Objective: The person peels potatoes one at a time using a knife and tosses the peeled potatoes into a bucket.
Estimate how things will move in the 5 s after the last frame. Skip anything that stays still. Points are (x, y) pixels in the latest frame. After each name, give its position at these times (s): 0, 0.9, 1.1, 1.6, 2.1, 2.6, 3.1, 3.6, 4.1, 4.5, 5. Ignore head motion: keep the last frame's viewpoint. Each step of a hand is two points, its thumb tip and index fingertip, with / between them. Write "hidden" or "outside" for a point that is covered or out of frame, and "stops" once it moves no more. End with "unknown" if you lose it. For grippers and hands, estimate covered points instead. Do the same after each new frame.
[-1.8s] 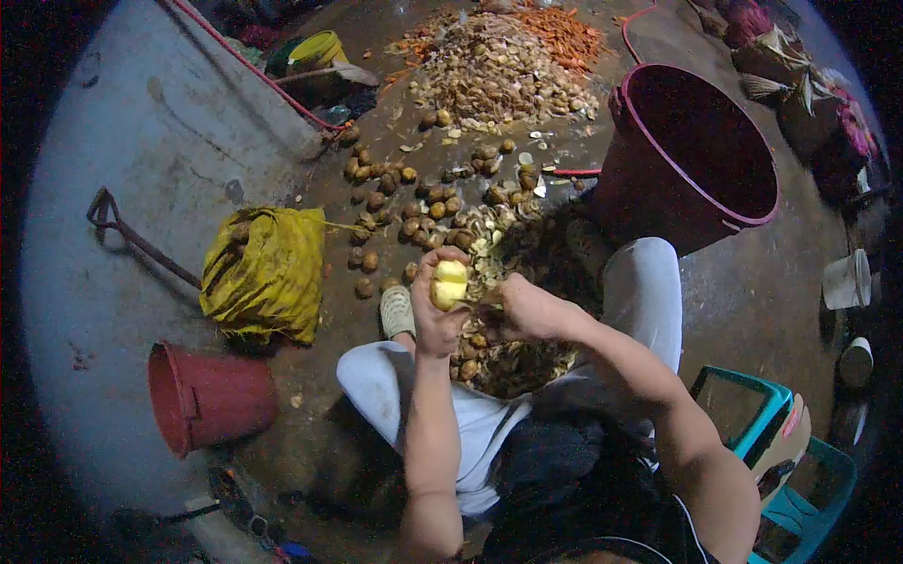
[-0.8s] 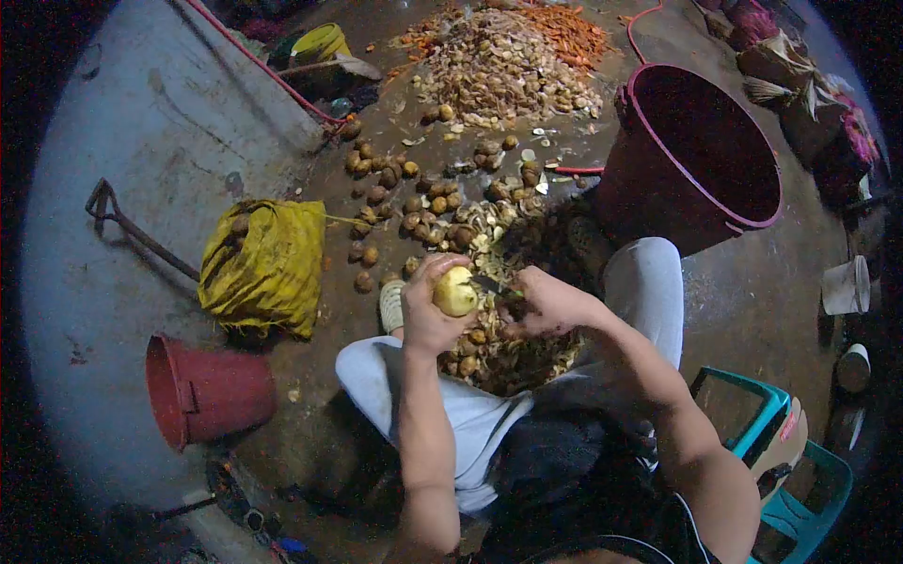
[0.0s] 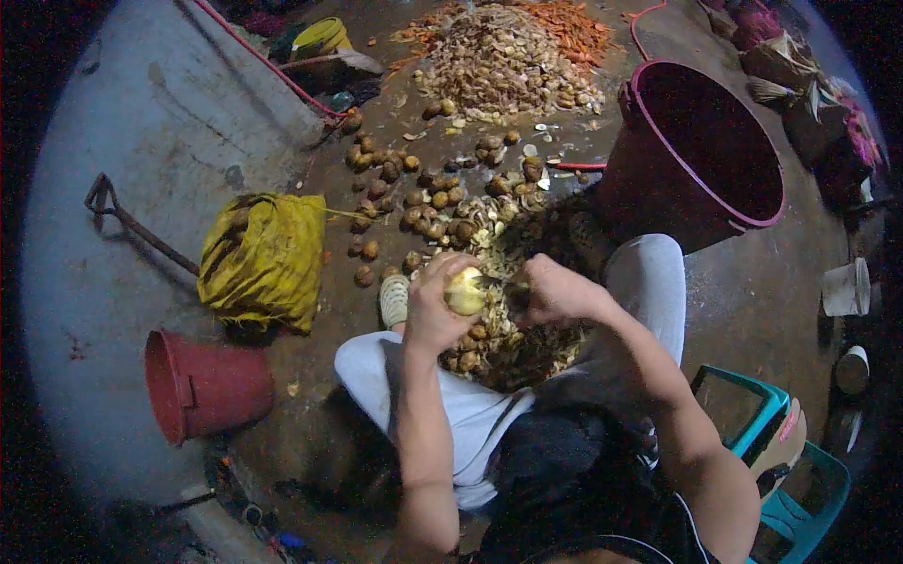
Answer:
green-handled knife: (501, 283) (491, 283) (501, 260) (521, 244) (575, 228) (632, 210) (512, 245) (505, 238) (501, 233) (496, 230) (477, 177)
pale peeled potato: (466, 290) (472, 287) (470, 284) (440, 269) (511, 307) (680, 87) hidden hidden hidden hidden hidden
oval potato: (370, 250) (370, 250) (370, 250) (370, 250) (370, 250) (370, 250) (370, 250) (370, 250) (370, 244) (391, 237) (400, 175)
left hand: (476, 299)/(474, 263) (490, 301)/(480, 258) (484, 296)/(474, 255) (404, 261)/(445, 243) (503, 282)/(516, 295) (597, 133)/(608, 137) (488, 318)/(486, 316) (397, 298)/(394, 296) (375, 253)/(362, 239) (380, 235)/(390, 233) (404, 182)/(388, 163)
right hand: (518, 308)/(521, 279) (514, 296)/(513, 290) (524, 275)/(526, 269) (518, 268)/(532, 251) (564, 266)/(571, 258) (602, 242)/(612, 239) (516, 253)/(518, 250) (502, 255)/(496, 242) (509, 252)/(508, 230) (510, 242)/(509, 228) (492, 190)/(480, 181)

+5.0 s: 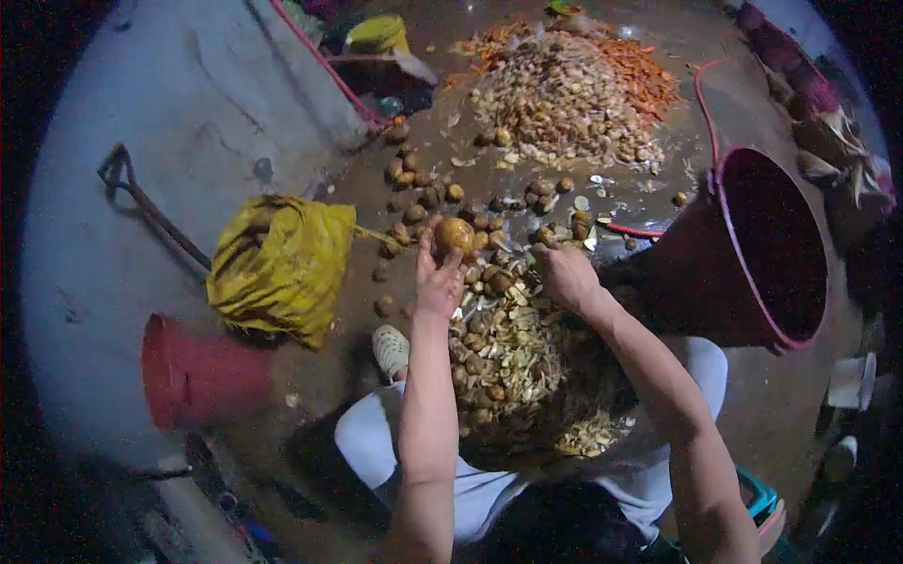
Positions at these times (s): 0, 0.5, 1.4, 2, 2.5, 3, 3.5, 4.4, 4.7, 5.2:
green-handled knife: (536, 250) (532, 341) (550, 318) (589, 312) (618, 296) (622, 297) (653, 273) (647, 273) (653, 280) (656, 271)
Y-shaped peeler: hidden hidden hidden hidden (553, 350) (554, 351) (582, 329) (572, 335) (576, 340) (588, 332)
oval potato: (453, 237) (525, 330) (522, 352) (502, 347) (523, 358) (537, 371) (536, 368) (532, 372) (539, 379) (544, 383)
left hand: (459, 252)/(441, 219) (529, 362)/(511, 314) (511, 381)/(510, 329) (472, 359)/(486, 314) (533, 380)/(525, 340) (533, 399)/(530, 346) (531, 401)/(531, 343) (539, 402)/(525, 343) (535, 414)/(537, 349) (536, 419)/(540, 356)
right hand: (549, 268)/(538, 254) (571, 351)/(561, 327) (564, 339)/(567, 332) (591, 329)/(588, 315) (573, 346)/(593, 305) (582, 342)/(598, 303) (598, 319)/(617, 286) (595, 326)/(614, 291) (594, 336)/(616, 296) (603, 316)/(623, 279)

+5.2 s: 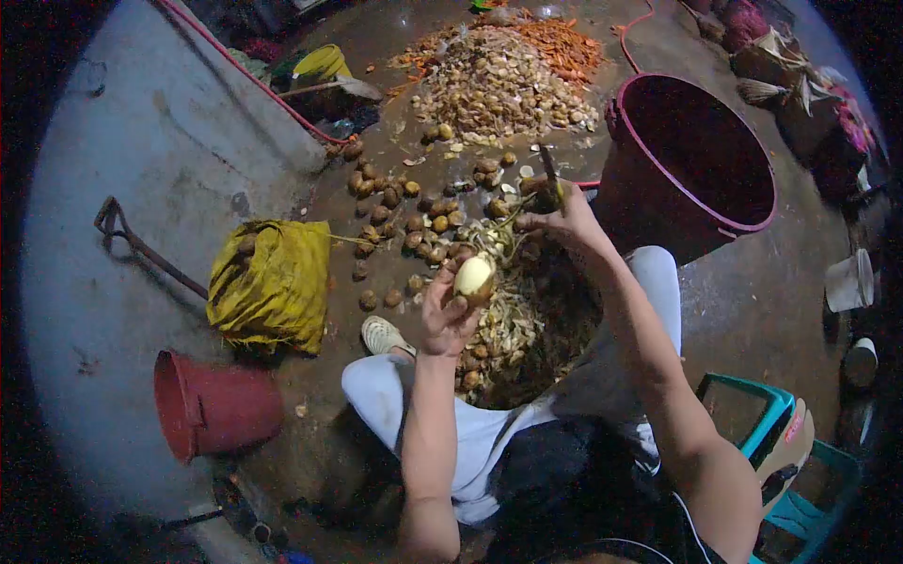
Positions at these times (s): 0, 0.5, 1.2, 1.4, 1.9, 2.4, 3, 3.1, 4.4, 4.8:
green-handled knife: (552, 176) (534, 192) (547, 176) (536, 191) (545, 182) (548, 179) (503, 248) (521, 233) (555, 173) (539, 196)
Y-shaped peeler: (511, 240) (492, 261) (507, 240) (492, 264) (500, 248) (515, 245) hidden hidden (510, 239) (489, 260)
oval potato: (474, 278) (481, 276) (467, 284) (473, 282) (466, 279) (472, 290) (452, 276) (446, 273) (464, 278) (467, 276)
left hand: (468, 301)/(466, 257) (482, 301)/(468, 254) (464, 305)/(454, 260) (478, 303)/(457, 259) (459, 296)/(450, 256) (459, 312)/(466, 266) (450, 297)/(439, 256) (446, 291)/(435, 253) (463, 299)/(453, 259) (465, 295)/(451, 254)
right hand: (518, 222)/(527, 191) (514, 236)/(517, 204) (514, 228)/(524, 197) (511, 246)/(516, 208) (513, 242)/(521, 205) (521, 226)/(529, 196) (516, 262)/(506, 244) (506, 268)/(510, 242) (518, 224)/(527, 194) (508, 246)/(515, 209)

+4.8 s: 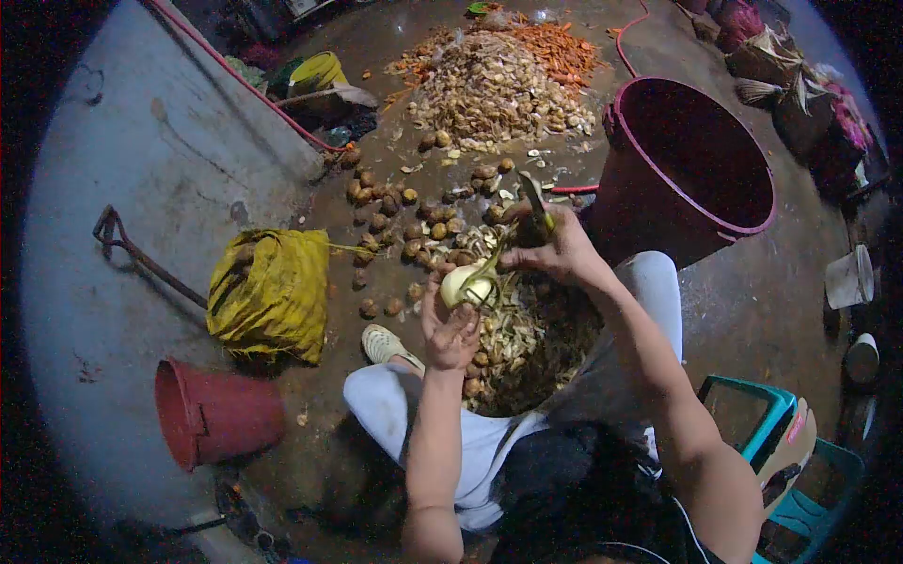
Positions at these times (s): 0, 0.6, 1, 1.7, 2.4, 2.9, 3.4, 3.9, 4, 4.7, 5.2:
green-handled knife: (538, 206) (551, 189) (551, 190) (558, 181) (540, 208) (539, 212) (539, 213) (491, 254) (494, 253) (469, 293) (473, 285)
Y-shaped peeler: (488, 271) (496, 245) (503, 247) (512, 242) (509, 280) (501, 280) (514, 251) hidden hidden hidden hidden
oval potato: (466, 288) (468, 280) (450, 284) (471, 294) (497, 301) (492, 299) (477, 288) (459, 285) (455, 283) (451, 282) (451, 276)
left hand: (465, 307)/(449, 266) (454, 305)/(456, 271) (442, 298)/(441, 264) (474, 315)/(462, 270) (514, 324)/(482, 270) (499, 321)/(480, 270) (483, 311)/(466, 270) (468, 306)/(446, 271) (461, 304)/(442, 269) (443, 304)/(443, 275) (449, 302)/(442, 279)
right hand: (507, 256)/(513, 219) (513, 239)/(522, 199) (515, 236)/(522, 204) (520, 227)/(525, 194) (527, 250)/(521, 211) (520, 258)/(515, 217) (538, 234)/(528, 205) (521, 263)/(508, 247) (521, 264)/(506, 248) (499, 294)/(479, 269) (502, 293)/(489, 267)

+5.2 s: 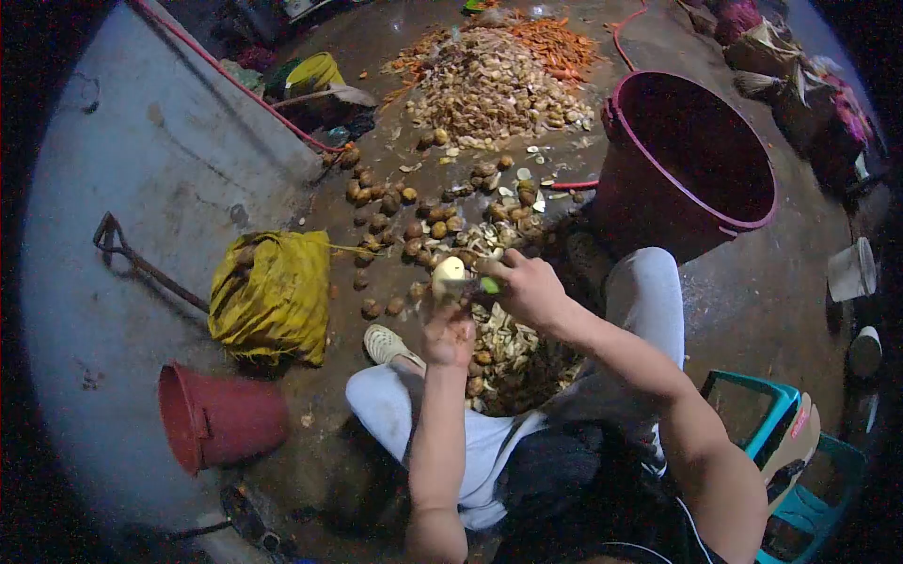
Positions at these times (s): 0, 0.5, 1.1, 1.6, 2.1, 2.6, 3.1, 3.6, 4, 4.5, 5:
green-handled knife: (473, 285) (481, 276) (506, 263) (560, 285) (583, 262) (566, 272) (582, 253) (574, 245) (532, 246) (495, 264) (473, 289)
Y-shaped peeler: hidden hidden hidden (592, 358) (580, 321) (566, 289) hidden hidden hidden hidden hidden
oval potato: (450, 276) (454, 281) (429, 280) (557, 257) hidden hidden hidden hidden hidden hidden hidden
lumpy brown potato: (526, 196) (526, 196) (526, 196) (526, 196) (526, 196) (526, 196) (525, 193) (528, 203) (526, 226) (445, 287) (456, 284)
left hand: (448, 303)/(442, 279) (457, 304)/(446, 274) (408, 292)/(429, 271) (548, 247)/(556, 251) (555, 241)/(549, 235) (495, 233)/(493, 228) (528, 198)/(529, 187) (528, 202)/(519, 194) (520, 238)/(510, 209) (430, 311)/(435, 274) (451, 305)/(440, 277)
right hand: (502, 292)/(488, 266) (498, 290)/(492, 265) (524, 291)/(518, 260) (577, 342)/(557, 317) (594, 284)/(589, 263) (598, 271)/(576, 255) (605, 250)/(591, 240) (604, 250)/(592, 234) (566, 255)/(552, 230) (524, 283)/(513, 276) (484, 301)/(480, 277)

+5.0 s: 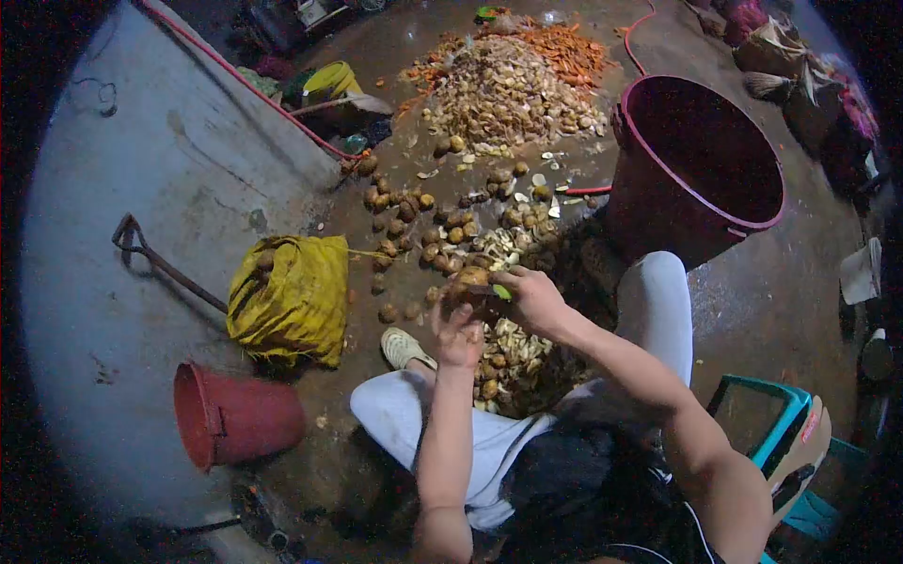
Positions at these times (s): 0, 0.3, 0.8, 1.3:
green-handled knife: (487, 290) (498, 284) (515, 274) (509, 292)
lumpy brown potato: (470, 285) (461, 288) (443, 290) (452, 296)
left hand: (465, 305)/(455, 278) (440, 314)/(448, 265) (442, 309)/(431, 278) (466, 311)/(438, 279)
right hand: (497, 303)/(493, 279) (508, 304)/(509, 290) (519, 300)/(519, 269) (530, 297)/(504, 268)

